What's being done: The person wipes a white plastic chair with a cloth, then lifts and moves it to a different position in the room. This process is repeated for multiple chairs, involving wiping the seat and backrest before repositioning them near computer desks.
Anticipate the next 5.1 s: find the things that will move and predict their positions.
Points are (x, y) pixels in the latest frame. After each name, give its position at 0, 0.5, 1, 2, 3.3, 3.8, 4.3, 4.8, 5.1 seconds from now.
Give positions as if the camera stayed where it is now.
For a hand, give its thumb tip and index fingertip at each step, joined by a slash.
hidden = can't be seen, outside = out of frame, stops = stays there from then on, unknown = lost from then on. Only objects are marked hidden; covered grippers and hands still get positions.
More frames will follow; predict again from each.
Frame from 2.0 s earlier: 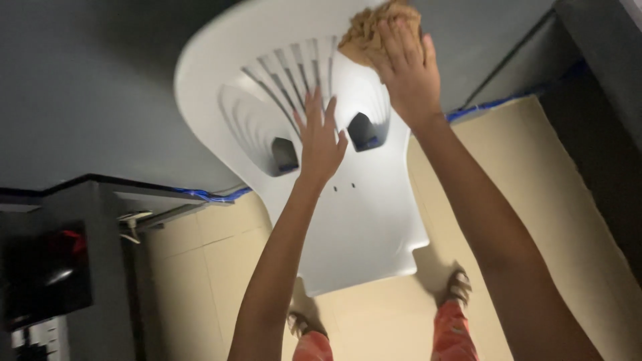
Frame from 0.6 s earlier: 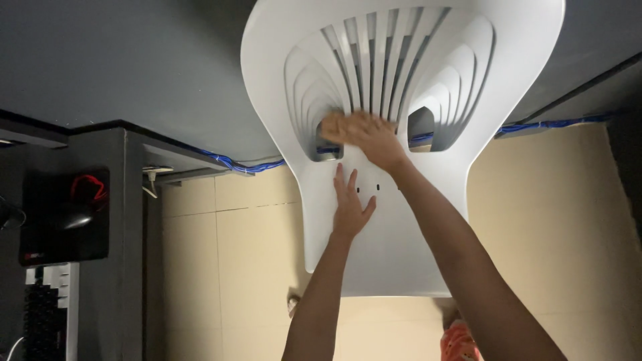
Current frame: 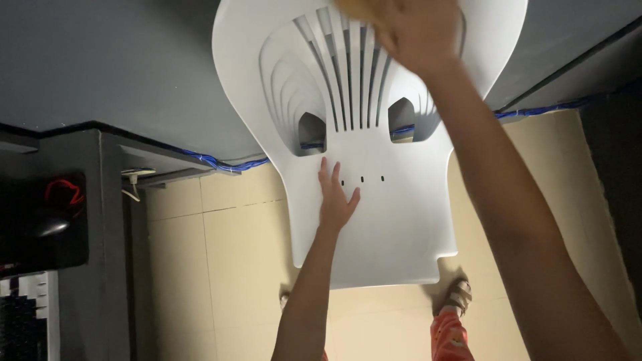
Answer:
tan cleaning cloth: (363, 10) (352, 114) (346, 166) (404, 148) (180, 325) outside outside (34, 345) (34, 345)
left hand: (359, 190)/(338, 163) (359, 189)/(336, 163) (349, 183)/(327, 160) (401, 205)/(390, 178) (192, 345)/(182, 333) outside outside (106, 309)/(91, 287) (255, 251)/(249, 231)
right hand: (376, 35)/(379, 9) (364, 129)/(349, 115) (345, 190)/(339, 161) (401, 165)/(400, 145) (169, 353)/(157, 335) outside outside (111, 305)/(92, 280) (265, 241)/(267, 217)

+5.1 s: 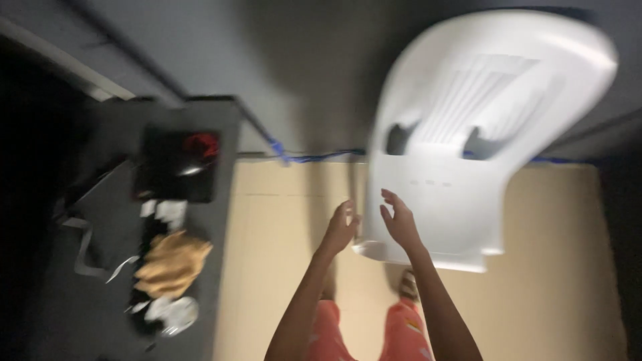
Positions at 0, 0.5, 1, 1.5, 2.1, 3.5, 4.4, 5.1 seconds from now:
white plastic chair: (436, 155) (432, 154) (414, 154) (412, 156) (429, 148) (468, 179) (536, 259) outside
left hand: (358, 217)/(353, 202) (399, 206)/(374, 190) (374, 204)/(353, 204) (374, 210)/(351, 214) (381, 217)/(357, 221) (488, 117)/(487, 110) (530, 265)/(529, 254) outside
right hand: (381, 206)/(384, 190) (481, 205)/(507, 192) (465, 208)/(480, 213) (460, 215)/(471, 224) (526, 215)/(517, 228) (567, 228)/(558, 226) outside outside

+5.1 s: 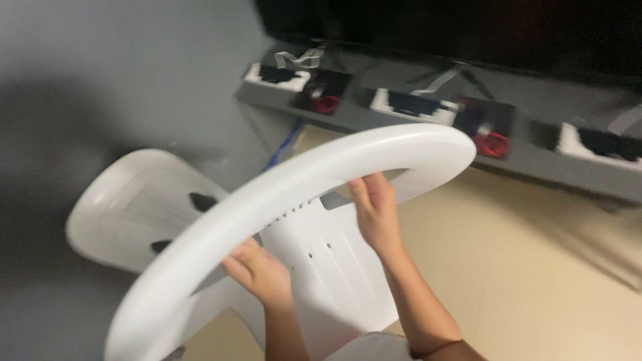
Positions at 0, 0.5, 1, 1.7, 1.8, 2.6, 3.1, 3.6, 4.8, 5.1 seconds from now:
white plastic chair: (301, 229) outside outside outside outside outside outside outside outside outside
left hand: (240, 245)/(223, 225) (447, 233)/(444, 246) (561, 288)/(561, 284) outside outside outside outside (545, 322)/(546, 324) (507, 350)/(508, 346) (511, 356)/(511, 352)
right hand: (354, 175)/(348, 165) (612, 254)/(597, 231) outside outside outside outside outside outside outside outside

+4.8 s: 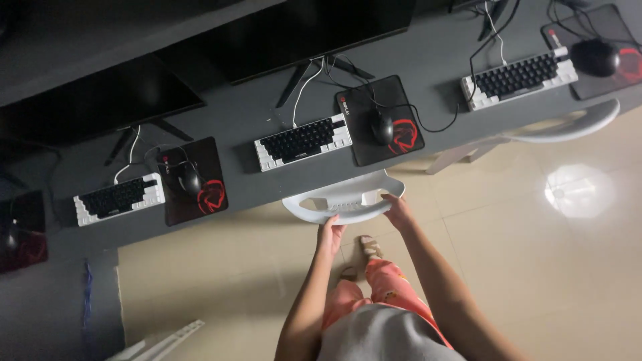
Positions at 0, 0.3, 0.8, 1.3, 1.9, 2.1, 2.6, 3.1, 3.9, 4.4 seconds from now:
white plastic chair: (344, 201) (352, 202) (359, 204) (359, 212) (355, 187) (355, 187) (355, 187) (355, 187) hidden hidden
left hand: (336, 215)/(338, 211) (342, 216)/(343, 211) (341, 215)/(342, 211) (341, 219)/(341, 214) (329, 211)/(332, 210) (319, 212)/(322, 206) (282, 230)/(282, 219) (270, 279)/(263, 273) outside outside
right hand: (385, 195)/(388, 186) (377, 200)/(373, 200) (383, 205)/(381, 202) (382, 207)/(380, 202) (382, 194)/(376, 194) (367, 191)/(359, 193) (293, 188)/(286, 193) (259, 234)/(258, 239) outside outside

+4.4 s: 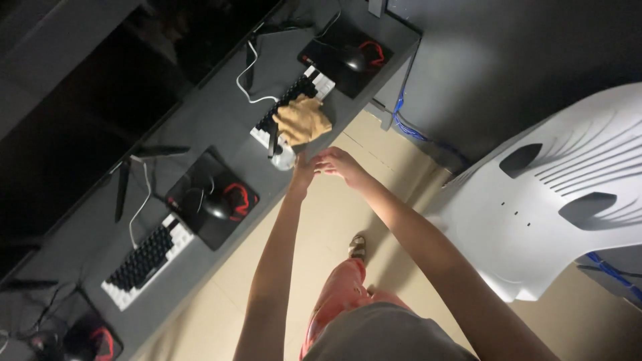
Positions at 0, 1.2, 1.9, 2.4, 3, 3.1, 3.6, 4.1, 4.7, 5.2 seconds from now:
tan cleaning cloth: (302, 120) (419, 164) (462, 219) (476, 191) (472, 222) (484, 202) (467, 237) (501, 200) (472, 258) (529, 212)
left hand: (317, 157)/(317, 150) (437, 186)/(443, 182) (484, 210)/(477, 195) (478, 198)/(474, 187) (500, 228)/(502, 212) (501, 229)/(506, 212) (508, 236)/(514, 215) (506, 245)/(519, 229) (508, 247)/(518, 227) (509, 251)/(521, 233)
right hand: (324, 156)/(320, 155) (455, 153)/(440, 144) (464, 223)/(479, 210) (490, 198)/(500, 183) (488, 229)/(501, 210) (502, 216)/(512, 198) (484, 251)/(490, 235) (522, 215)/(529, 199) (505, 265)/(514, 248) (543, 227)/(554, 215)

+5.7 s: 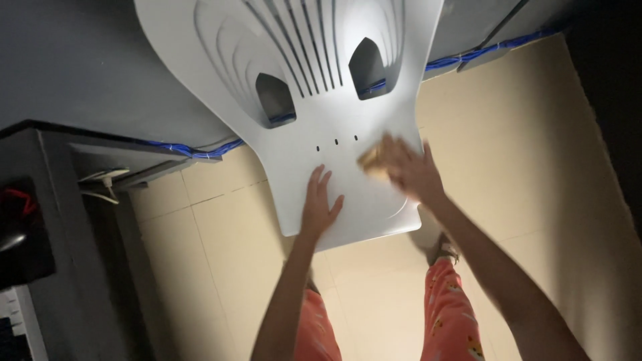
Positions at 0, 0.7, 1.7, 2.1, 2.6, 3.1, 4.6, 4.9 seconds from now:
tan cleaning cloth: (379, 158) (392, 180) (293, 128) (370, 124) (278, 152) (214, 85) outside outside
left hand: (342, 197)/(329, 171) (360, 195)/(349, 174) (293, 192)/(278, 172) (294, 192)/(278, 172) (284, 189)/(257, 171) (230, 126)/(191, 104) outside outside
right hand: (387, 175)/(376, 150) (389, 201)/(383, 178) (297, 148)/(287, 128) (365, 139)/(362, 116) (277, 173)/(266, 151) (215, 126)/(200, 98) outside outside

